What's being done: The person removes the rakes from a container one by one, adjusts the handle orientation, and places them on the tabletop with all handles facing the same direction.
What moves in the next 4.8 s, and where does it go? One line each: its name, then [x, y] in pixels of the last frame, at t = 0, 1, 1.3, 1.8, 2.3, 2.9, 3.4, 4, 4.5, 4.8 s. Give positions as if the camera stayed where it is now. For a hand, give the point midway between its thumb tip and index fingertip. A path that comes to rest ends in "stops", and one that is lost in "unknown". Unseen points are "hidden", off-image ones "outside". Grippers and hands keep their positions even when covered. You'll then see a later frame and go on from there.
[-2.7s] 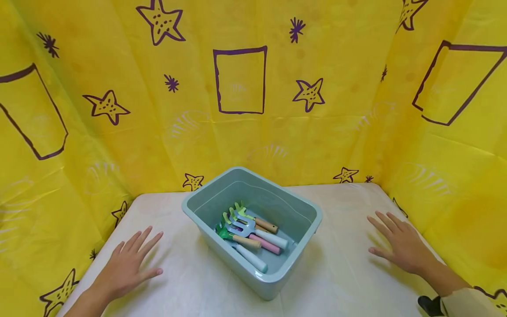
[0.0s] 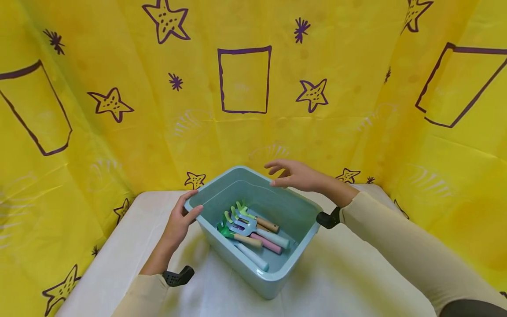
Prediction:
dark green rake with pale wooden handle: [237, 237] [237, 237] [237, 237] [237, 237] [237, 236] [236, 231] [229, 219] [240, 192] [263, 176] [281, 173]
right hand: [265, 177] [235, 206] [227, 215] [232, 228] [236, 240] [235, 235] [234, 222] [250, 199] [274, 185] [291, 181]

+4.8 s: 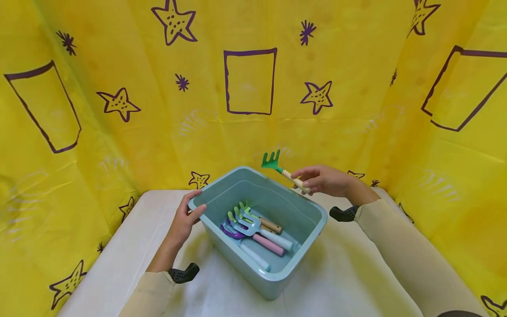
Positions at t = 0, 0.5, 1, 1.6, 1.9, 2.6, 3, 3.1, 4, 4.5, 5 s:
dark green rake with pale wooden handle: [285, 173] [310, 182] [320, 205] [327, 219] [327, 223] [326, 218] [325, 208] [324, 206] [323, 203] [316, 199] [316, 199]
right hand: [294, 182] [316, 192] [323, 211] [328, 225] [328, 233] [327, 230] [326, 221] [325, 219] [327, 205] [323, 183] [309, 165]

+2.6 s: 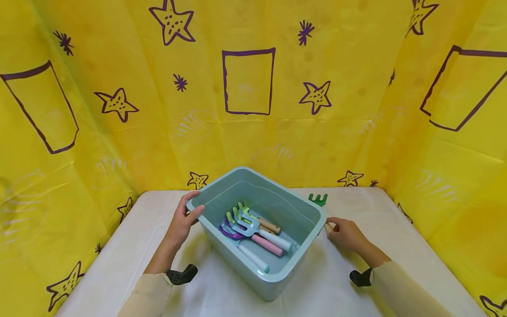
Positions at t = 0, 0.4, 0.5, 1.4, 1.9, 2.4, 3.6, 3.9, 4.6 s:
dark green rake with pale wooden handle: [325, 218] [323, 208] [322, 206] [321, 203] [313, 200] stops
right hand: [326, 231] [325, 221] [324, 219] [325, 205] [322, 183] [307, 165] [256, 178] [248, 193] [244, 214]

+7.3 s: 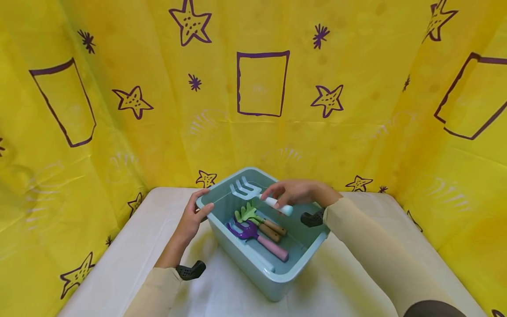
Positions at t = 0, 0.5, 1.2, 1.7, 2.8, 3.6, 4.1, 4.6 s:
light blue rake with pale blue handle: [262, 197] [280, 179] [314, 180] [336, 190] [355, 220] [358, 224] [356, 222] [356, 215]
right hand: [266, 207] [283, 189] [318, 191] [337, 200] [355, 226] [362, 241] [362, 240] [361, 231]

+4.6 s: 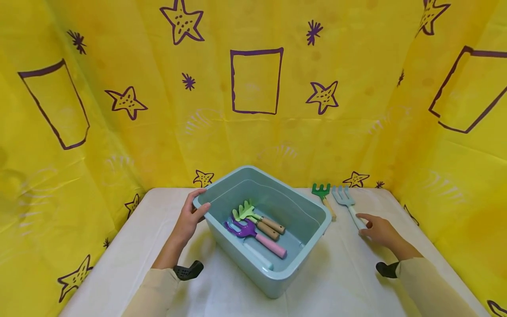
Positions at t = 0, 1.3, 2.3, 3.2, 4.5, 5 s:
right hand: [358, 227] [350, 191] [293, 156] [254, 184] [245, 226] [247, 239]

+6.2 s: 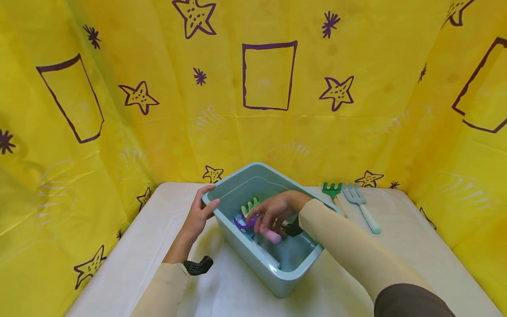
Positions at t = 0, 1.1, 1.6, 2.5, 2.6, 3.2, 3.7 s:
purple rake with pink handle: [261, 229] [260, 220] [255, 208] [282, 173] [289, 172] [322, 174] [352, 183]
right hand: [251, 229] [256, 225] [253, 213] [288, 180] [295, 178] [326, 180] [355, 186]

